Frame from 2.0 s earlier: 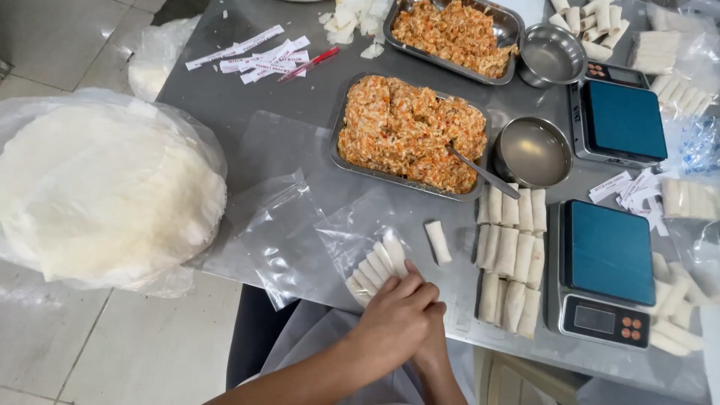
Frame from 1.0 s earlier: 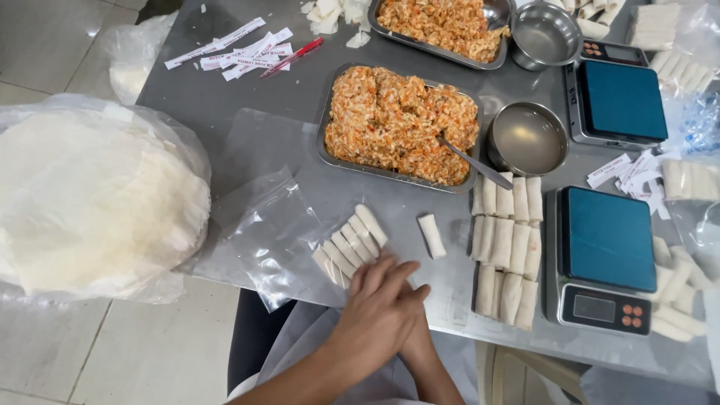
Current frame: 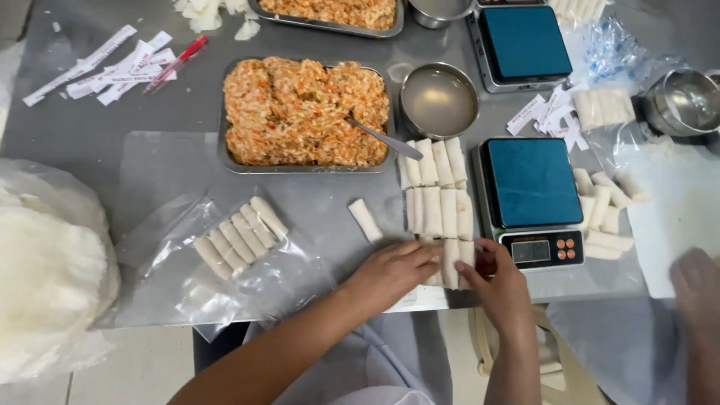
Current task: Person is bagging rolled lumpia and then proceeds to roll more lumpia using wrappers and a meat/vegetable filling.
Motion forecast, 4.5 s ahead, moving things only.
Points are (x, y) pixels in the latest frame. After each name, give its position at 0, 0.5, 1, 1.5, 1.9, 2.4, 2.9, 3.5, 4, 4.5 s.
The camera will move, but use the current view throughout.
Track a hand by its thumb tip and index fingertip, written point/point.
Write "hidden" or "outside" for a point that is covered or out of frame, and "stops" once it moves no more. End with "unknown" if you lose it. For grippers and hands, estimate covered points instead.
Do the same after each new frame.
bunch of rolled lumpia: (450, 263) (411, 282) (437, 305) (466, 328) (467, 318) (461, 319) (463, 330) (476, 333) (451, 314) (451, 317)
left hand: (417, 275)/(434, 267) (388, 270)/(392, 244) (421, 324)/(423, 283) (445, 272)/(461, 267) (441, 294)/(451, 277) (431, 320)/(448, 301) (436, 281)/(438, 276) (439, 276)/(458, 270) (423, 268)/(429, 253) (418, 313)/(434, 276)
right hand: (460, 266)/(478, 245) (432, 289)/(418, 260) (420, 309)/(409, 264) (459, 308)/(457, 299) (463, 313)/(461, 296) (439, 314)/(440, 286) (456, 314)/(454, 303) (472, 323)/(466, 301) (449, 300)/(439, 280) (441, 309)/(443, 289)

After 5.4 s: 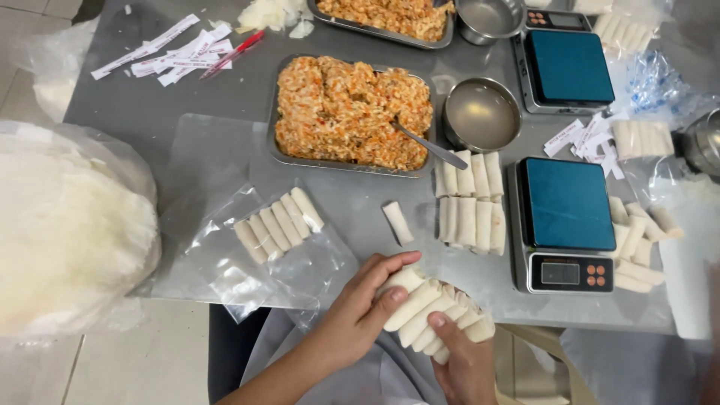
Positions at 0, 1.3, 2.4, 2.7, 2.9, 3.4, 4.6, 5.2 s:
clear plastic bag of lumpia: (290, 242) (290, 242) (332, 254) (336, 259) (342, 257) (320, 241) (304, 243) (298, 245)
bunch of rolled lumpia: (435, 315) (422, 273) (374, 287) (368, 284) (352, 273) (326, 262) (310, 264) (293, 265)
left hand: (403, 288)/(418, 256) (367, 333)/(354, 272) (310, 251)/(303, 225) (316, 262)/(310, 230) (316, 253)/(319, 228) (319, 221)/(322, 195) (320, 293)/(301, 248) (282, 302)/(302, 311)
right hand: (433, 313)/(437, 282) (406, 311)/(455, 262) (390, 301)/(407, 267) (381, 300)/(392, 262) (362, 297)/(386, 259) (359, 281)/(365, 263) (340, 304)/(339, 265) (370, 310)/(363, 293)

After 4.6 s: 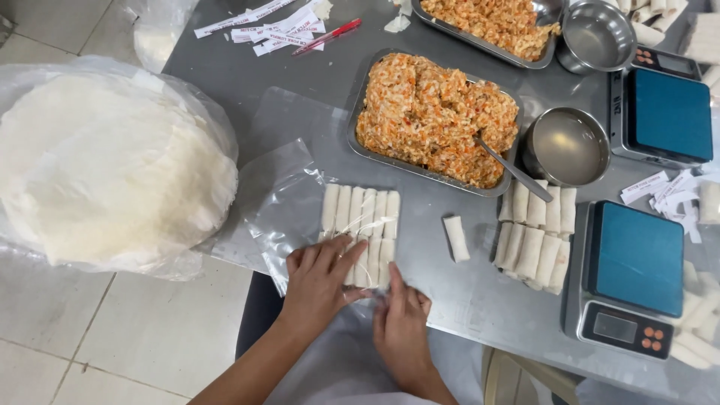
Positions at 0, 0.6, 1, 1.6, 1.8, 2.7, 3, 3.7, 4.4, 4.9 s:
clear plastic bag of lumpia: (358, 239) (352, 240) (328, 207) (248, 97) stops
clear plastic bag: (283, 208) (283, 208) (283, 208) (283, 208) (302, 238) (354, 251) (389, 280) (443, 295) (384, 242) (384, 242)
bunch of rolled lumpia: (360, 261) (344, 258) (320, 236) (260, 115) stops
bunch of rolled lumpia: (532, 255) (532, 255) (532, 255) (532, 255) (532, 255) (532, 255) (532, 255) (532, 255) (532, 255) (547, 261)
left hand: (367, 292)/(360, 245) (331, 293)/(347, 306) (304, 269)/(316, 277) (293, 189)/(305, 199) (334, 305)/(337, 270) (403, 267)/(405, 264) (436, 325)/(445, 316) (456, 404)/(472, 396) (472, 245)/(489, 239) (525, 250)/(536, 241)
right hand: (382, 307)/(390, 269) (412, 321)/(407, 302) (413, 317)/(405, 305) (414, 319)/(406, 307) (415, 320)/(407, 310) (440, 312)/(430, 300) (427, 305)/(415, 286) (455, 287)/(426, 264) (565, 277)/(569, 266) (572, 275)/(587, 256)

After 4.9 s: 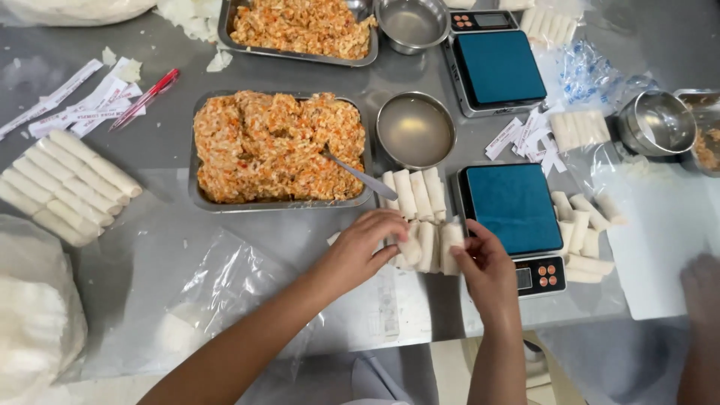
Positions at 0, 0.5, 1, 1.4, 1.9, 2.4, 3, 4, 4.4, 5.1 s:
bunch of rolled lumpia: (430, 245) (407, 289) (357, 293) (372, 295) (401, 319) (446, 317) (419, 305) (459, 317) (426, 308) (459, 325)
left hand: (402, 246)/(407, 234) (389, 302)/(397, 266) (349, 304)/(354, 268) (358, 307)/(344, 257) (396, 346)/(393, 288) (383, 248)/(410, 240) (394, 293)/(399, 264) (397, 246)/(418, 244) (400, 294)/(404, 273) (386, 253)/(401, 246)
right hand: (455, 250)/(466, 225) (415, 293)/(403, 258) (424, 250)/(451, 224) (393, 293)/(395, 277) (392, 333)/(389, 280) (439, 304)/(435, 284) (410, 295)/(412, 277) (457, 307)/(455, 283) (424, 302)/(430, 276) (461, 316)/(451, 294)

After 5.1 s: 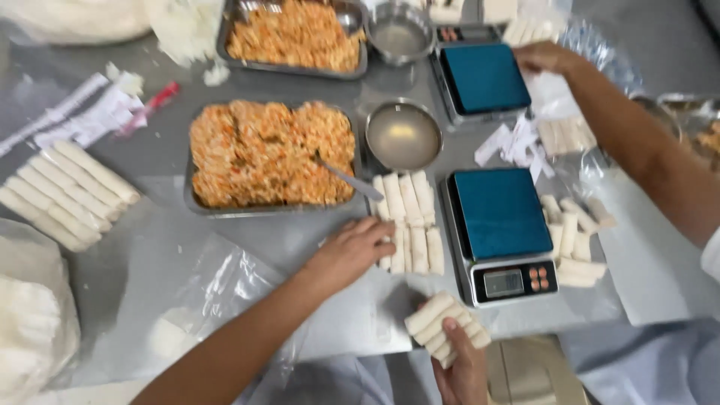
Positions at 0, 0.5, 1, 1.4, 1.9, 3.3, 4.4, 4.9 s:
clear plastic bag: (223, 290) (223, 290) (223, 290) (223, 290) (235, 293) (221, 298) (217, 302) (269, 298)
bunch of rolled lumpia: (447, 328) (404, 317) (337, 353) (194, 342) (333, 291) (257, 392) (308, 320) (295, 314)
left hand: (371, 257)/(386, 249) (354, 269)/(368, 243) (273, 359)/(307, 292) (194, 382)/(173, 275) (295, 366)/(252, 312) (213, 355)/(204, 369) (285, 344)/(287, 323) (313, 355)/(313, 329)
right hand: (447, 318)/(438, 297) (406, 305)/(397, 282) (354, 344)/(363, 303) outside/(258, 310) (326, 325)/(373, 269) outside/(284, 333) (306, 345)/(326, 300) (307, 342)/(333, 290)

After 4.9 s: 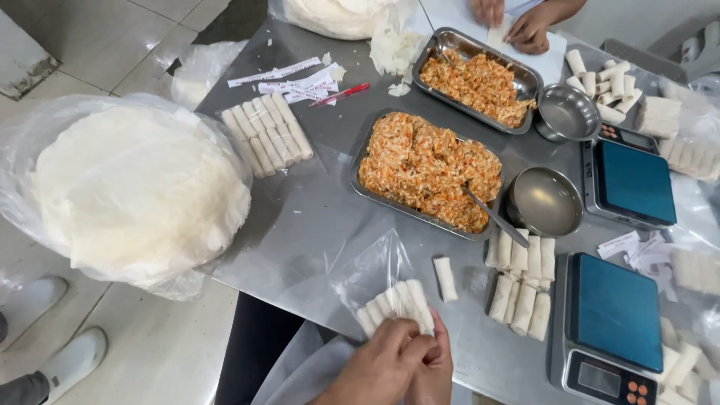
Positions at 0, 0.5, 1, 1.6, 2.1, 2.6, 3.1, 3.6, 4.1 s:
clear plastic bag: (377, 287) (381, 299) (355, 306) (347, 286) (319, 272) (321, 278) stops
bunch of rolled lumpia: (396, 311) (389, 314) (358, 306) (341, 270) (317, 251) (311, 259) stops
small bunch of rolled lumpia: (520, 306) (520, 306) (520, 306) (520, 306) (520, 306) (520, 310) (506, 332) (547, 381) (513, 388)
left hand: (409, 353)/(421, 330) (419, 379)/(425, 354) (428, 403)/(443, 381) (378, 354)/(397, 326) (333, 303)/(337, 286) (467, 317)/(493, 318) (494, 326)/(493, 311) (527, 383)/(539, 361) (515, 315)/(539, 317)
right hand: (398, 340)/(429, 307) (425, 334)/(424, 309) (375, 325)/(393, 290) (381, 337)/(372, 311) (323, 354)/(314, 335) (550, 328)/(560, 313) (516, 343)/(510, 324) (525, 371)/(518, 337) (516, 365)/(511, 349)

